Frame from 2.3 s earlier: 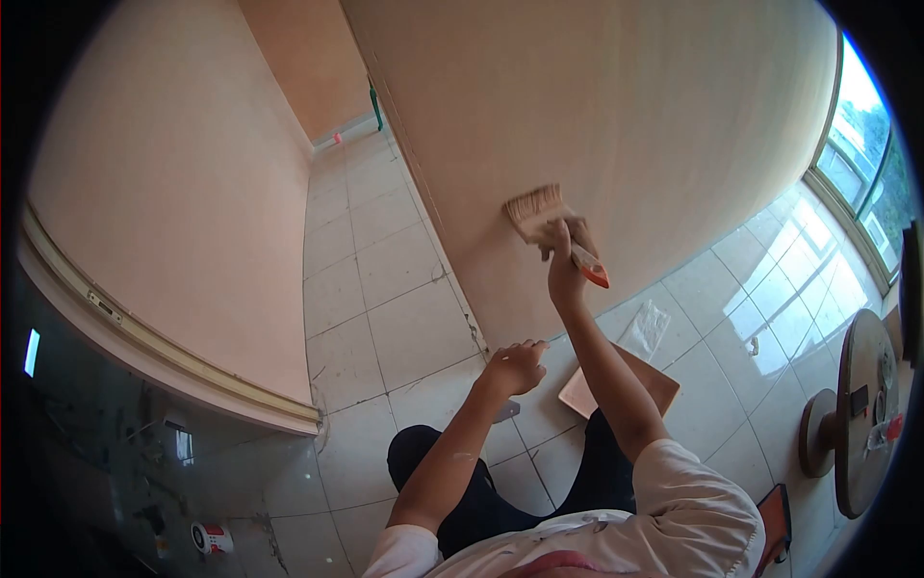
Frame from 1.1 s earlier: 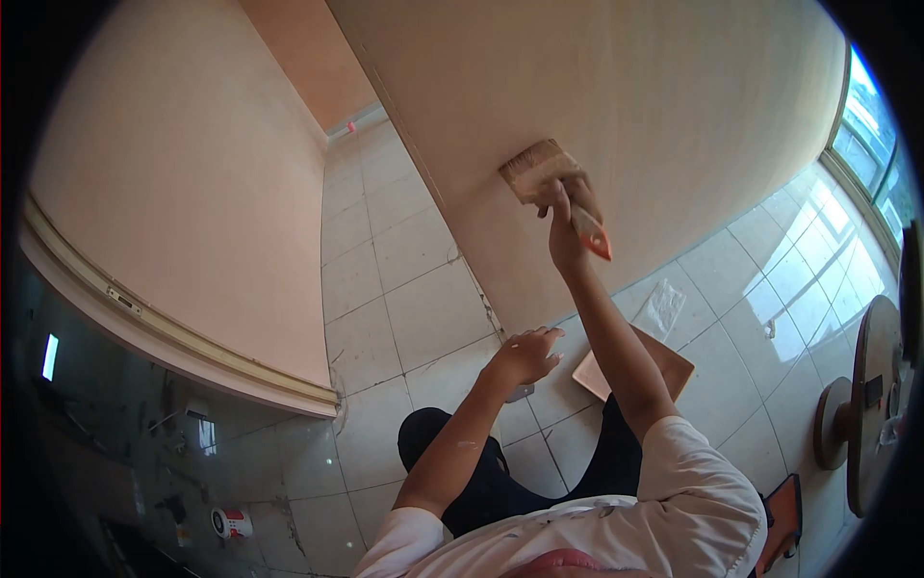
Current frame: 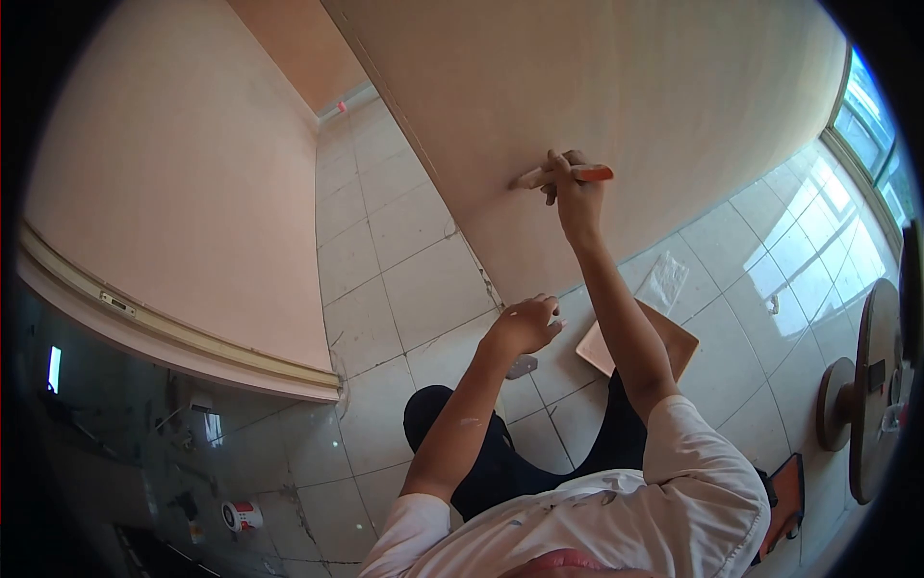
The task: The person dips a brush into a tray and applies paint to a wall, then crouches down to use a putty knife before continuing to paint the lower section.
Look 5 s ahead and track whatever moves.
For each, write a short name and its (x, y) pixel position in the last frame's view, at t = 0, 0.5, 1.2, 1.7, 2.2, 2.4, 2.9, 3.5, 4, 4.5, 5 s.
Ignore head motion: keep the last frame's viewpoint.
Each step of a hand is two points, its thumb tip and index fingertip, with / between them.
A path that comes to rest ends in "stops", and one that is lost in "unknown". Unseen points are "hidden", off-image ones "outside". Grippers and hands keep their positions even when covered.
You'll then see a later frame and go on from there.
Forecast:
wide paintbrush with orange-tipped handle: (556, 175) (590, 278) (681, 363) (661, 369) (664, 380) (658, 380) (654, 382) (676, 387) (652, 275) (604, 233) (606, 116)
left hand: (563, 322)/(551, 311) (560, 324)/(549, 315) (565, 360)/(567, 334) (572, 376)/(576, 347) (578, 372)/(581, 345) (580, 369)/(583, 342) (574, 365)/(576, 340) (578, 364)/(579, 339) (578, 368)/(577, 342) (576, 365)/(575, 339) (577, 357)/(577, 334)
right hand: (558, 161)/(553, 176) (603, 265)/(594, 265) (681, 353)/(683, 358) (653, 367)/(654, 371) (659, 372)/(659, 380) (657, 372)/(658, 380) (649, 377)/(652, 382) (683, 376)/(678, 380) (655, 267)/(651, 272) (604, 214)/(601, 223) (609, 107)/(600, 117)

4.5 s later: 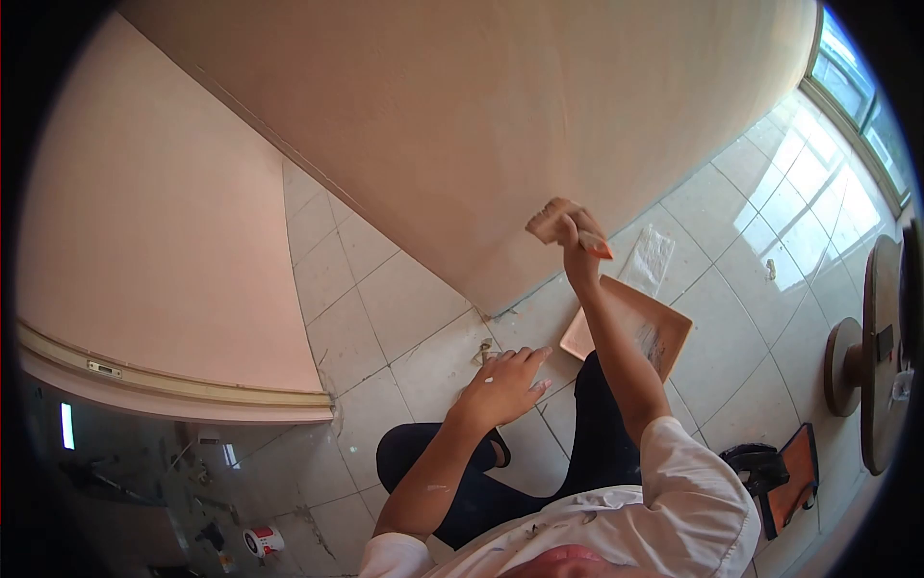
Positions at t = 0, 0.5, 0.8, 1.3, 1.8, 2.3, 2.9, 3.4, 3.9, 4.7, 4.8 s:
wide paintbrush with orange-tipped handle: (564, 228) (535, 96) (556, 228) (529, 163) (481, 93) (510, 214) (515, 247) (523, 268) (525, 214) (561, 252) (568, 247)
left hand: (546, 381)/(543, 351) (546, 373)/(544, 346) (542, 371)/(539, 341) (529, 362)/(522, 343) (538, 359)/(528, 346) (532, 368)/(523, 363) (520, 369)/(511, 373) (516, 362)/(505, 367) (519, 359)/(515, 363) (523, 361)/(522, 363) (524, 361)/(523, 362)
right hand: (562, 207)/(560, 218) (538, 85)/(530, 99) (553, 201)/(549, 215) (539, 155)/(529, 165) (476, 74)/(467, 89) (508, 193)/(502, 206) (511, 229)/(509, 241) (521, 254)/(518, 266) (527, 214)/(521, 224) (559, 235)/(554, 245) (561, 233)/(556, 242)

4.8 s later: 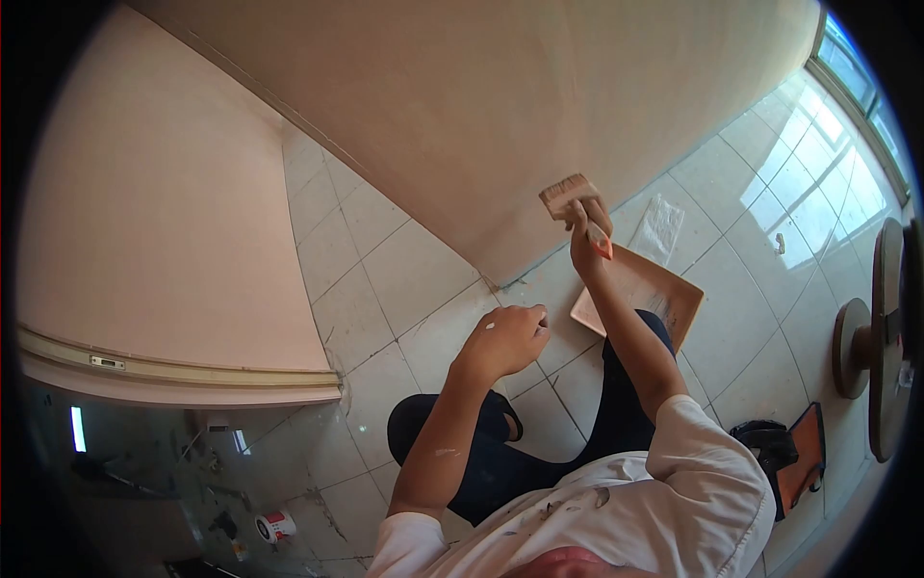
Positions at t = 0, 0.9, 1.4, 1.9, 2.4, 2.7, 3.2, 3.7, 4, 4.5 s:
wide paintbrush with orange-tipped handle: (579, 211) (573, 136) (574, 179) (621, 234) (684, 308) (674, 300) (677, 306) (697, 309) (685, 281) (553, 219)
left hand: (538, 328)/(536, 330) (542, 344)/(542, 334) (556, 340)/(559, 322) (551, 344)/(556, 321) (548, 359)/(561, 328) (554, 372)/(566, 340) (546, 363)/(559, 331) (536, 345)/(545, 315) (534, 332)/(540, 302) (551, 338)/(556, 305)
right hand: (571, 196)/(566, 206) (569, 121)/(564, 137) (574, 156)/(571, 170) (620, 217)/(618, 230) (680, 304)/(684, 307) (668, 298)/(671, 300) (672, 299)/(675, 302) (703, 296)/(698, 300) (693, 268)/(685, 273) (549, 214)/(548, 222)

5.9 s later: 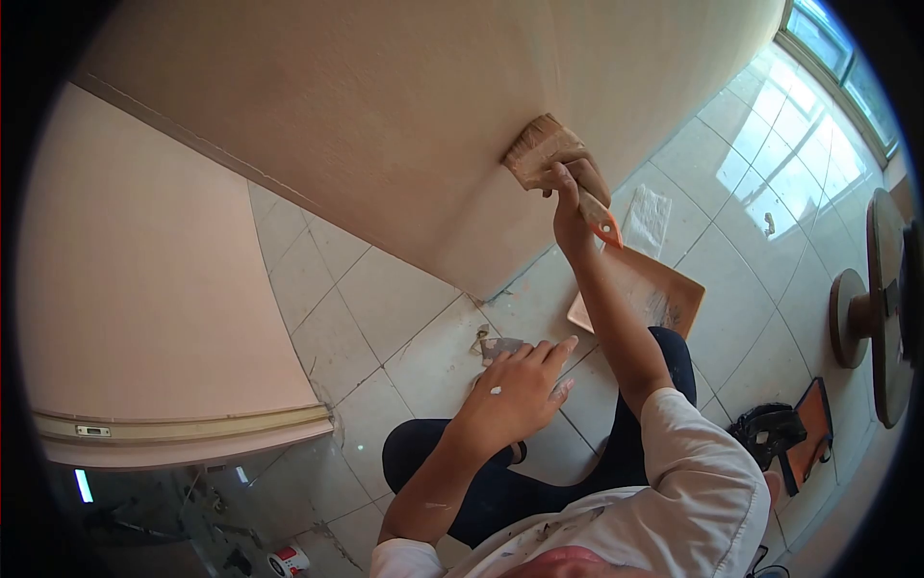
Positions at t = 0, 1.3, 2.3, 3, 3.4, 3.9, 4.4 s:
wide paintbrush with orange-tipped handle: (560, 169) (553, 235) (547, 237) (573, 235) (585, 284) (574, 282) (568, 254)
left hand: (568, 384)/(567, 342) (601, 412)/(605, 366) (619, 447)/(630, 395) (616, 447)/(628, 398) (613, 449)/(626, 399) (617, 446)/(632, 395) (602, 447)/(615, 405)
right hand: (554, 170)/(550, 186) (549, 224)/(547, 234) (548, 243)/(542, 250) (580, 239)/(584, 231) (595, 281)/(605, 276) (579, 280)/(583, 277) (577, 261)/(578, 253)

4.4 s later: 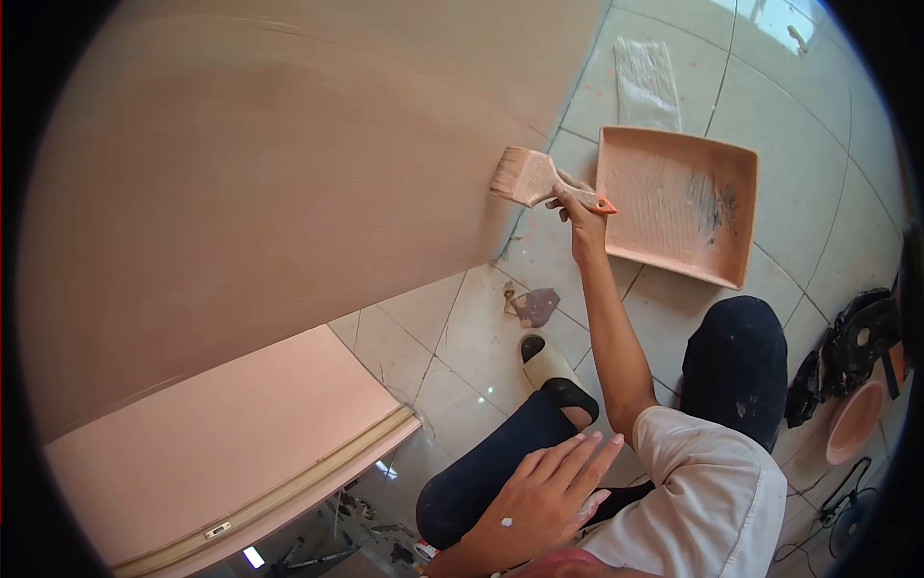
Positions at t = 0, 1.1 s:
left hand: (604, 492)/(617, 439) (609, 453)/(618, 398)
right hand: (559, 189)/(562, 173) (550, 188)/(548, 193)

